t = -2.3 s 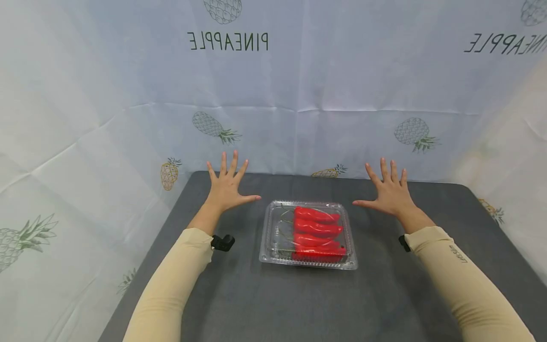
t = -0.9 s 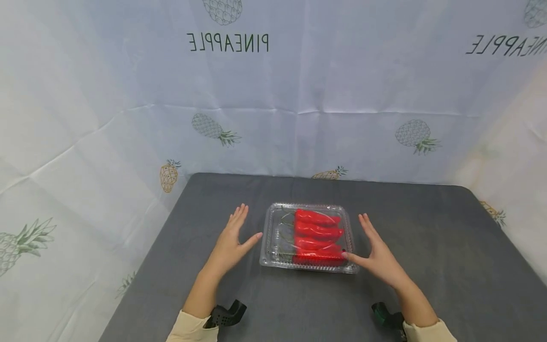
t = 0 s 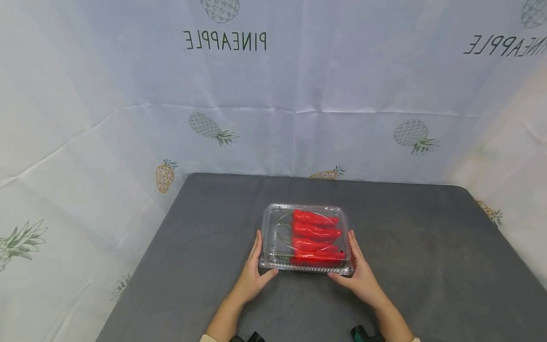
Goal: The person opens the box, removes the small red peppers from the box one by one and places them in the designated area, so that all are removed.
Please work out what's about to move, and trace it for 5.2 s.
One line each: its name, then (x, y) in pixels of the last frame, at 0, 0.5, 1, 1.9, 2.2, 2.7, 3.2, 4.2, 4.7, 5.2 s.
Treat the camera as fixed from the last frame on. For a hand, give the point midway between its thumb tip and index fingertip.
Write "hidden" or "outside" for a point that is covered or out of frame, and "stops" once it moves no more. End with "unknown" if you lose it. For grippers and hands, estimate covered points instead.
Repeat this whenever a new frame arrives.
left hand: (268, 253) (268, 252) (264, 252) (266, 252) (266, 251) (265, 208) (270, 205) (260, 229) (267, 240) (267, 240)
right hand: (340, 254) (344, 256) (348, 259) (350, 259) (350, 257) (355, 206) (337, 209) (329, 208) (317, 221) (315, 222)

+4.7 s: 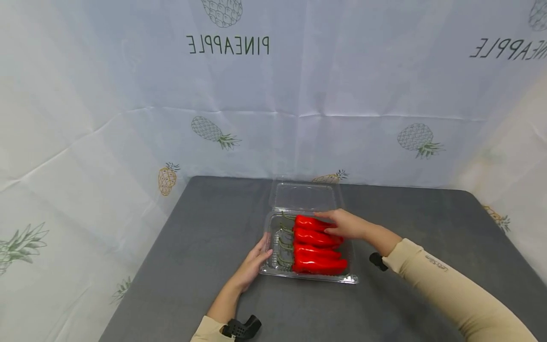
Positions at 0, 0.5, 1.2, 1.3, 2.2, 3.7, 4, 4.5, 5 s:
small red pepper: (315, 224) (315, 224) (312, 222) (312, 221) (323, 208) (364, 194) (359, 198) (352, 200) (354, 201)
right hand: (320, 226) (318, 226) (314, 224) (314, 224) (325, 212) (370, 188) (365, 192) (359, 196) (363, 198)

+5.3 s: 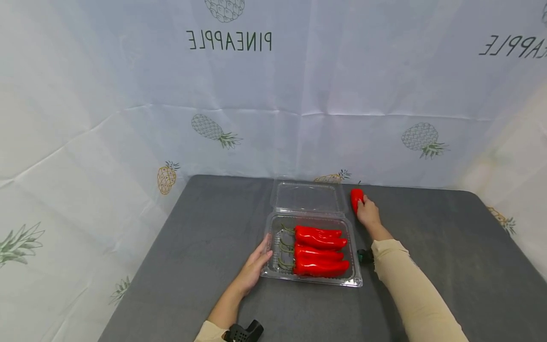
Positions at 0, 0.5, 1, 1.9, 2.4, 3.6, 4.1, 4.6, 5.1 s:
small red pepper: (320, 237) (320, 237) (320, 237) (320, 237) (320, 237) (318, 238) (318, 238) (317, 232) (327, 224)
right hand: (366, 198) (367, 199) (364, 195) (332, 205) (321, 217) (314, 240) (314, 241) (311, 231) (323, 220)

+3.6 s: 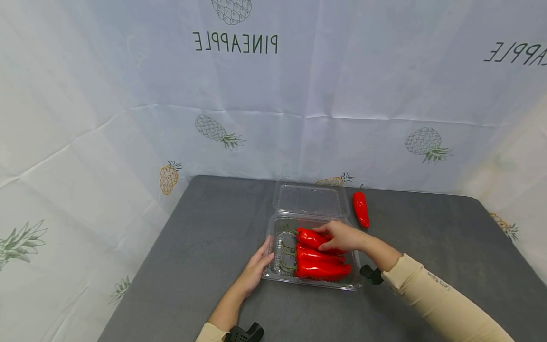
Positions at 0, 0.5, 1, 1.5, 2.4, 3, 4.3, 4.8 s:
small red pepper: (320, 240) (320, 241) (319, 235) (330, 227) (358, 212) (373, 205) (380, 207) (381, 209)
right hand: (317, 243) (316, 244) (314, 234) (325, 223) (359, 204) (377, 196) (387, 200) (389, 204)

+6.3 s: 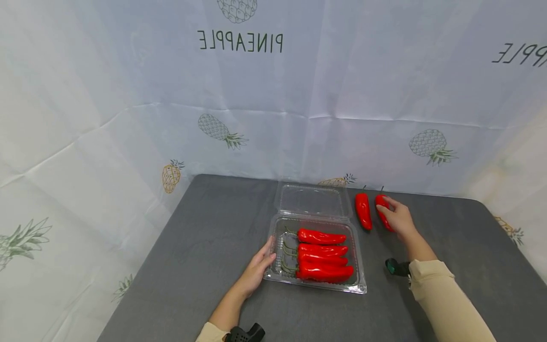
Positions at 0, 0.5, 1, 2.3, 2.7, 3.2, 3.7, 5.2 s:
small red pepper: (322, 258) (322, 258) (322, 258) (322, 258) (321, 257) (320, 256) (319, 256) (312, 254)
right hand: (383, 202) (369, 209) (358, 217) (322, 255) (320, 259) stops

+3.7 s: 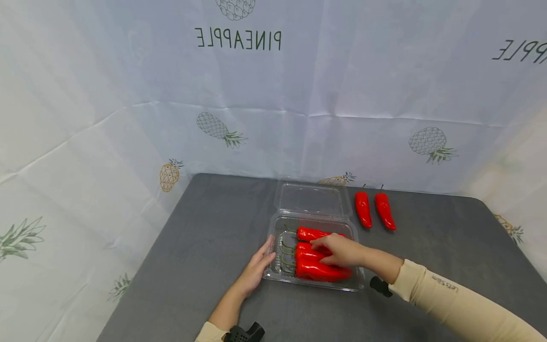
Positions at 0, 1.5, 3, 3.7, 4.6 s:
small red pepper: (319, 255) (311, 252) (324, 233) (337, 227) (376, 209)
right hand: (316, 259) (317, 258) (322, 240) (332, 221) (379, 204)

